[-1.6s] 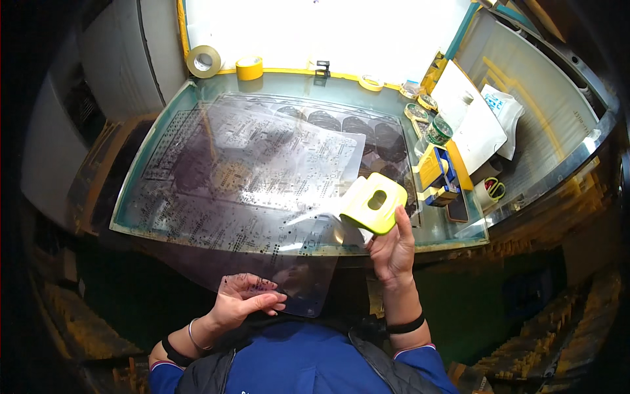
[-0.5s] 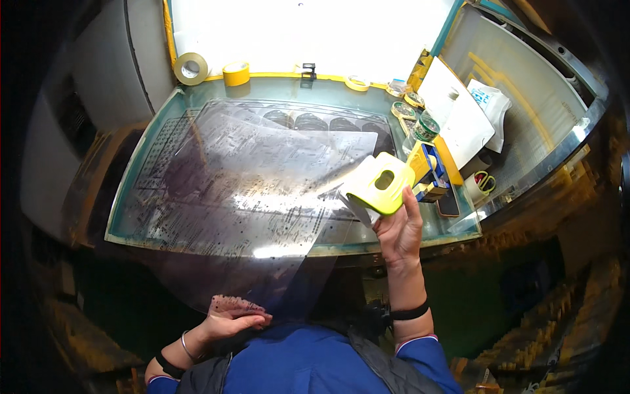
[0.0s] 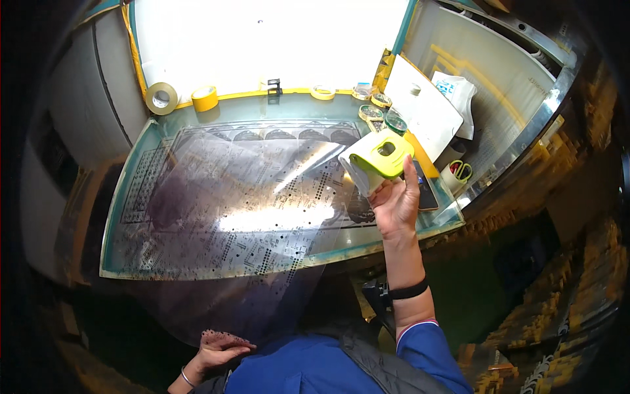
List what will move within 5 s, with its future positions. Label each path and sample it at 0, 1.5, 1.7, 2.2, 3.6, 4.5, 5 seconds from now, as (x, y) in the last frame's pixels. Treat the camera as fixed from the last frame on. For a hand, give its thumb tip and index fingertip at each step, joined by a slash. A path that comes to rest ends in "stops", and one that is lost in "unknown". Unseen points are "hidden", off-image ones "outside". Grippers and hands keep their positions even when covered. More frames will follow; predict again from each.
green and white hole punch: (379, 158) (344, 201) (341, 201) (334, 203) (333, 307) (352, 289) (361, 217)
clear film sheet with small black dots: (241, 227) (228, 231) (228, 231) (227, 235) (222, 221) (188, 234) (82, 208)
left hand: (248, 351)/(249, 347) (246, 347)/(246, 345) (246, 348)/(248, 346) (245, 352)/(245, 348) (120, 261)/(133, 252) (127, 282)/(131, 272) (77, 288)/(75, 281)
right hand: (411, 159)/(386, 153) (375, 202)/(353, 189) (372, 202)/(351, 191) (360, 207)/(344, 195) (361, 292)/(302, 289) (358, 272)/(329, 265) (335, 226)/(321, 219)

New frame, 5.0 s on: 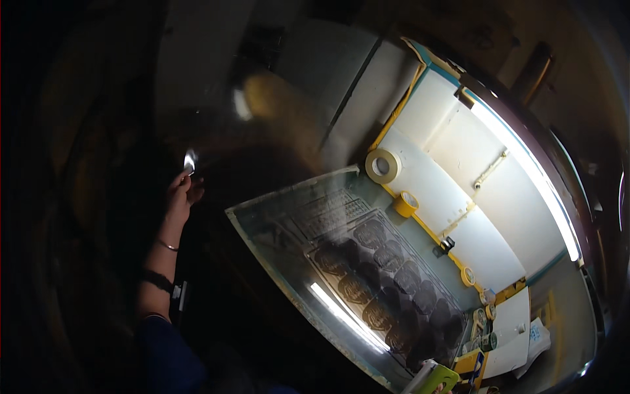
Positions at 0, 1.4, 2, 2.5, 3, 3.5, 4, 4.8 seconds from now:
green and white hole punch: (435, 380) (415, 381) outside outside outside outside outside outside
pair of film sheets with black ovals: (386, 291) (386, 291) (389, 291) (371, 305) (377, 296) (369, 297) (360, 300) (357, 304)
left hand: (188, 174)/(191, 167) (334, 218)/(335, 204) (371, 382)/(399, 357) (364, 339)/(378, 339) (388, 352)/(412, 362) (364, 377)/(374, 361) (344, 341)/(351, 343) (348, 379)/(349, 376)
right hand: (421, 374)/(408, 362) (433, 386)/(423, 371) outside/(441, 385) outside/(457, 389) outside/(455, 390) outside/(455, 391) outside/(462, 392) outside

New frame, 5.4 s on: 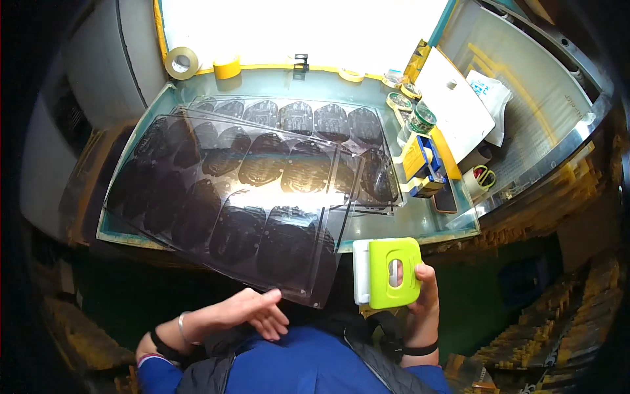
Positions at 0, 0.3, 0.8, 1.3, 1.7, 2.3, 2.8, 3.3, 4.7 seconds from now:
green and white hole punch: (388, 273) (384, 198) (386, 187) (392, 187) (394, 187) (400, 189) (399, 189) (399, 191) (391, 248)
left hand: (279, 304)/(283, 322) (311, 220)/(300, 187) (326, 236)/(322, 201) (343, 330)/(355, 308) (157, 304)/(150, 305) (239, 318)/(260, 301) (350, 284)/(336, 236) (321, 340)/(338, 325) (287, 252)/(300, 259)
right hand: (419, 265)/(388, 248) (417, 195)/(384, 182) (417, 186)/(387, 169) (423, 189)/(393, 170) (425, 191)/(397, 171) (428, 196)/(395, 175) (430, 194)/(403, 173) (430, 194)/(402, 172) (420, 254)/(404, 235)

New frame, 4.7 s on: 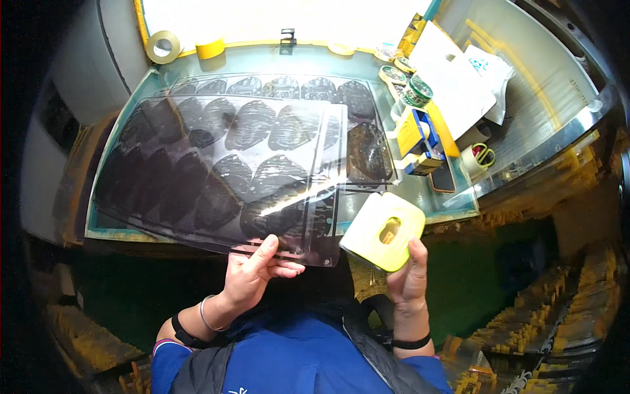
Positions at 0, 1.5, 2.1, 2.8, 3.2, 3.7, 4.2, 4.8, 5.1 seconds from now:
green and white hole punch: (384, 231) (360, 235) (374, 203) (365, 199) (359, 200) (395, 162) (392, 163) (382, 180) (363, 195)
pair of film sheets with black ovals: (224, 172) (223, 171) (226, 188) (224, 187) (223, 189) (219, 197) (218, 195) (219, 193) (214, 191)
left hand: (270, 239)/(286, 246) (268, 240)/(284, 247) (262, 278)/(276, 283) (260, 281)/(273, 285) (257, 284)/(271, 289) (243, 315)/(254, 316) (242, 316)/(253, 316) (242, 306)/(253, 311) (245, 297)/(256, 301)
right hand: (415, 238)/(397, 217) (389, 243)/(370, 225) (405, 208)/(379, 192) (398, 205)/(377, 187) (384, 211)/(372, 195) (430, 170)/(405, 155) (427, 171)/(399, 157) (415, 189)/(391, 170) (395, 203)/(373, 185)

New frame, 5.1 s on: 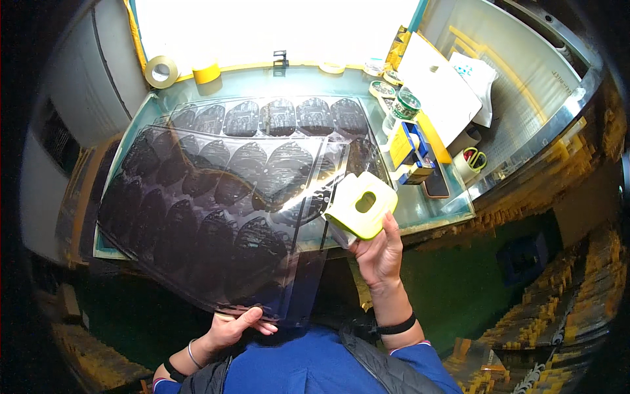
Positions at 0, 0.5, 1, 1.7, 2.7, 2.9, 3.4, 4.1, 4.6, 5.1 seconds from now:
green and white hole punch: (360, 207) (358, 207) (365, 204) (313, 300) (370, 230) (352, 233) (346, 236) (359, 209) (354, 208) (366, 198)
pair of film sheets with black ovals: (219, 212) (218, 212) (218, 212) (215, 198) (209, 196) (207, 195) (213, 200) (221, 206) (221, 205) (226, 210)
right hand: (390, 212)/(369, 197) (385, 213)/(365, 199) (391, 215)/(379, 198) (343, 294)/(305, 271) (402, 234)/(380, 218) (382, 235)/(358, 223) (375, 238)/(350, 222) (387, 210)/(363, 199) (383, 211)/(362, 197) (394, 203)/(374, 189)

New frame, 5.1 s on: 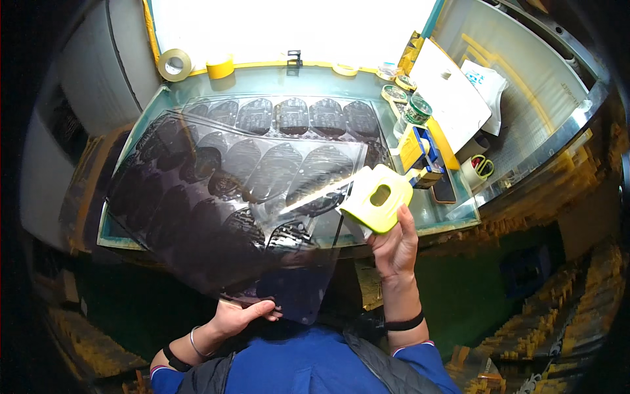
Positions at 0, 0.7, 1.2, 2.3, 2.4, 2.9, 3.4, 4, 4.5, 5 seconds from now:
green and white hole punch: (376, 199) (397, 170) (394, 170) (366, 208) (366, 207) (368, 206) (315, 293) (330, 328) (357, 284) (341, 289)
pair of film sheets with black ovals: (236, 205) (229, 210) (230, 208) (231, 206) (230, 206) (230, 206) (209, 195) (235, 208) (197, 126) (220, 187)
left hand: (270, 305)/(272, 302) (257, 318)/(260, 318) (256, 319)/(259, 318) (264, 307)/(267, 304) (264, 307)/(267, 303) (266, 305)/(268, 301) (279, 284)/(296, 294) (293, 141)/(285, 140) (137, 68)/(134, 80) (131, 225)/(135, 231)
right hand: (403, 206)/(383, 191) (432, 180)/(405, 166) (424, 178)/(402, 166) (397, 218)/(376, 199) (395, 217)/(375, 200) (394, 217)/(382, 199) (360, 277)/(311, 267) (363, 361)/(322, 297) (375, 297)/(357, 249) (370, 292)/(335, 258)

